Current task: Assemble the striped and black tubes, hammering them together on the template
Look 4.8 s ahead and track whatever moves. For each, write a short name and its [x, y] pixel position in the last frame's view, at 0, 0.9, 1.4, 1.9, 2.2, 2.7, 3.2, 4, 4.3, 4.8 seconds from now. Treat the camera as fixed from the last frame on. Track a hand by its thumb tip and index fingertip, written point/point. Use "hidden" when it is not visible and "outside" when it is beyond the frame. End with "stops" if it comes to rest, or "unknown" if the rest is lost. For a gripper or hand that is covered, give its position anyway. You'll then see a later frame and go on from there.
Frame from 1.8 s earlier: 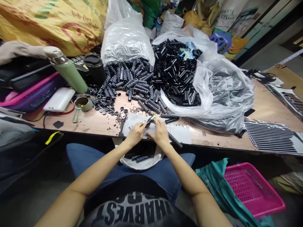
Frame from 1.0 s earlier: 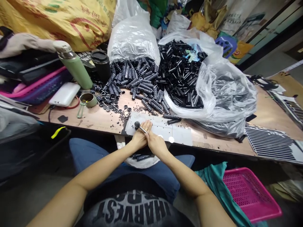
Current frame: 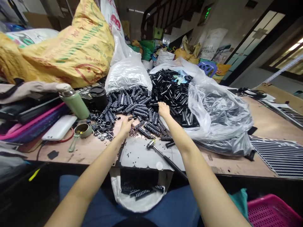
striped ribbed tube: [130, 119] [101, 151] [114, 148] [106, 150] [109, 147] [111, 150] [109, 148] [132, 154] [136, 155] [137, 155]
smooth black tube: hidden hidden hidden hidden hidden hidden [145, 134] [143, 152] [139, 155] [139, 153]
left hand: [134, 120]/[133, 116] [105, 145]/[108, 143] [116, 148]/[118, 141] [110, 147]/[113, 143] [111, 146]/[113, 140] [114, 148]/[115, 141] [112, 146]/[113, 140] [137, 143]/[140, 140] [139, 142]/[141, 139] [141, 146]/[143, 142]
right hand: [161, 108]/[159, 105] [125, 136]/[123, 134] [119, 145]/[115, 141] [118, 135]/[115, 132] [115, 140]/[112, 137] [116, 146]/[111, 143] [145, 134]/[142, 131] [137, 170]/[141, 136] [131, 173]/[138, 139] [136, 166]/[141, 140]

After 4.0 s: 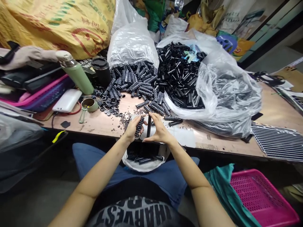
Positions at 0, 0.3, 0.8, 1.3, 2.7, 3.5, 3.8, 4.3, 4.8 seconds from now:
striped ribbed tube: [139, 127] [143, 129] [143, 129] [146, 124] hidden hidden hidden hidden hidden
striped ribbed tube: hidden hidden hidden hidden hidden [145, 108] [141, 115] [138, 129] [142, 129]
smooth black tube: hidden hidden hidden hidden hidden [152, 110] [147, 119] [141, 127] [144, 128]
left hand: [144, 118]/[146, 116] [145, 117]/[147, 116] [147, 121]/[149, 119] [143, 128]/[149, 122] [146, 102]/[147, 101] [151, 108]/[148, 109] [147, 113]/[145, 114] [140, 116]/[144, 117] [145, 123]/[147, 119]
right hand: [143, 140]/[148, 112] [138, 142]/[145, 114] [142, 138]/[147, 116] [162, 130]/[165, 128] [166, 122]/[167, 123] [154, 113]/[153, 114] [144, 131]/[147, 106] [138, 142]/[142, 114] [139, 140]/[144, 118]

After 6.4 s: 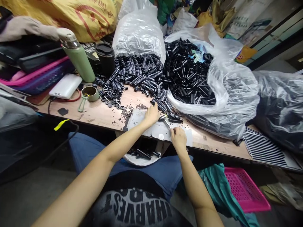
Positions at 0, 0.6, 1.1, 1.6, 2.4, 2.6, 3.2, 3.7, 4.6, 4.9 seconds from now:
small hammer with black handle: [172, 131] [179, 133] [179, 133] [179, 133] [179, 133] [179, 133] [179, 133] [172, 136] [175, 131] [182, 130]
striped ribbed tube: [150, 116] [147, 116] [147, 118] [148, 120] [146, 128] [147, 129] [152, 126] [147, 123] hidden hidden
smooth black tube: hidden hidden hidden [157, 118] [151, 128] [151, 127] [154, 125] [151, 124] hidden hidden
left hand: [158, 113]/[156, 108] [151, 118]/[150, 111] unknown
right hand: [172, 129]/[174, 131] [160, 100]/[159, 101] [193, 100]/[192, 100] [154, 125]/[153, 112] [144, 142]/[153, 114] [144, 140]/[154, 114] [149, 132]/[156, 118] [169, 135]/[168, 138] [167, 131]/[167, 130] [148, 153]/[148, 144]

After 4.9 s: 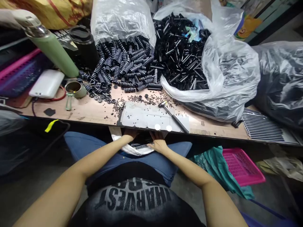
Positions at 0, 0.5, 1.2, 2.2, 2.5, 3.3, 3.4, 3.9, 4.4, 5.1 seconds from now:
striped ribbed tube: hidden hidden hidden [141, 111] [140, 110] [139, 109] [140, 104] [138, 114] [139, 118] [143, 114]
smooth black tube: hidden hidden hidden hidden [149, 111] [151, 117] [151, 116] [143, 115] [142, 117] [146, 114]
left hand: [140, 133]/[140, 128] [143, 114]/[146, 112] [127, 95]/[129, 93] [141, 113]/[143, 113] [136, 100]/[138, 95] [142, 110]/[142, 107] [144, 106]/[145, 103] [138, 102]/[142, 100] [144, 104]/[146, 109] [139, 117]/[146, 113]

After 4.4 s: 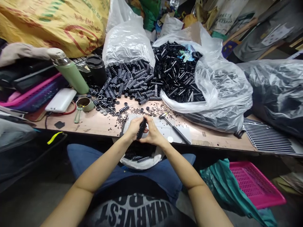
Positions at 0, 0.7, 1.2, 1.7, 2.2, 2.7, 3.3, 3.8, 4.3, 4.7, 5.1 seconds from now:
small hammer with black handle: [176, 129] [171, 132] [147, 140] [170, 130] stops
striped ribbed tube: [141, 129] [144, 126] [146, 135] [148, 145] hidden hidden hidden hidden hidden hidden hidden
smooth black tube: [143, 128] [147, 125] [148, 135] [149, 145] hidden hidden hidden hidden hidden hidden hidden
striped ribbed tube: hidden hidden hidden hidden [132, 117] [134, 123] [130, 121] [127, 121] [119, 118] [114, 119] [118, 118]
left hand: [145, 116]/[147, 120] [141, 128]/[147, 124] [151, 135]/[151, 124] [133, 112]/[135, 105] [136, 116]/[136, 116] [139, 122]/[140, 118] [133, 121]/[134, 118] [130, 120]/[131, 116] [123, 118]/[124, 112] [118, 116]/[119, 113] [122, 117]/[122, 113]
right hand: [140, 139]/[144, 115] [170, 134]/[169, 136] [150, 142]/[150, 143] [169, 129]/[171, 131] [144, 107]/[143, 107] [142, 114]/[141, 115] [141, 111]/[140, 107] [130, 118]/[129, 114] [125, 116]/[121, 112] [125, 104]/[123, 102] [122, 114]/[118, 111]

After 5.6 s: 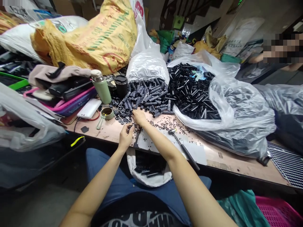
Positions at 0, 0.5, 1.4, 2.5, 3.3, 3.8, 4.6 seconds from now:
striped ribbed tube: [129, 129] [141, 130] [152, 133] [158, 140] [155, 140] [156, 145] [159, 140]
smooth black tube: hidden hidden [194, 117] [167, 136] [162, 144] [160, 144] [161, 139]
left hand: [132, 127]/[132, 123] [144, 130]/[143, 124] [156, 133]/[155, 126] [160, 140]/[162, 138] [156, 131]/[159, 128] [161, 133]/[162, 132] [163, 141]/[162, 133]
right hand: [133, 115]/[131, 114] [145, 124]/[145, 124] [194, 117]/[194, 117] [170, 137]/[160, 139] [154, 156]/[166, 126] [152, 159]/[160, 129] [154, 151]/[161, 131]

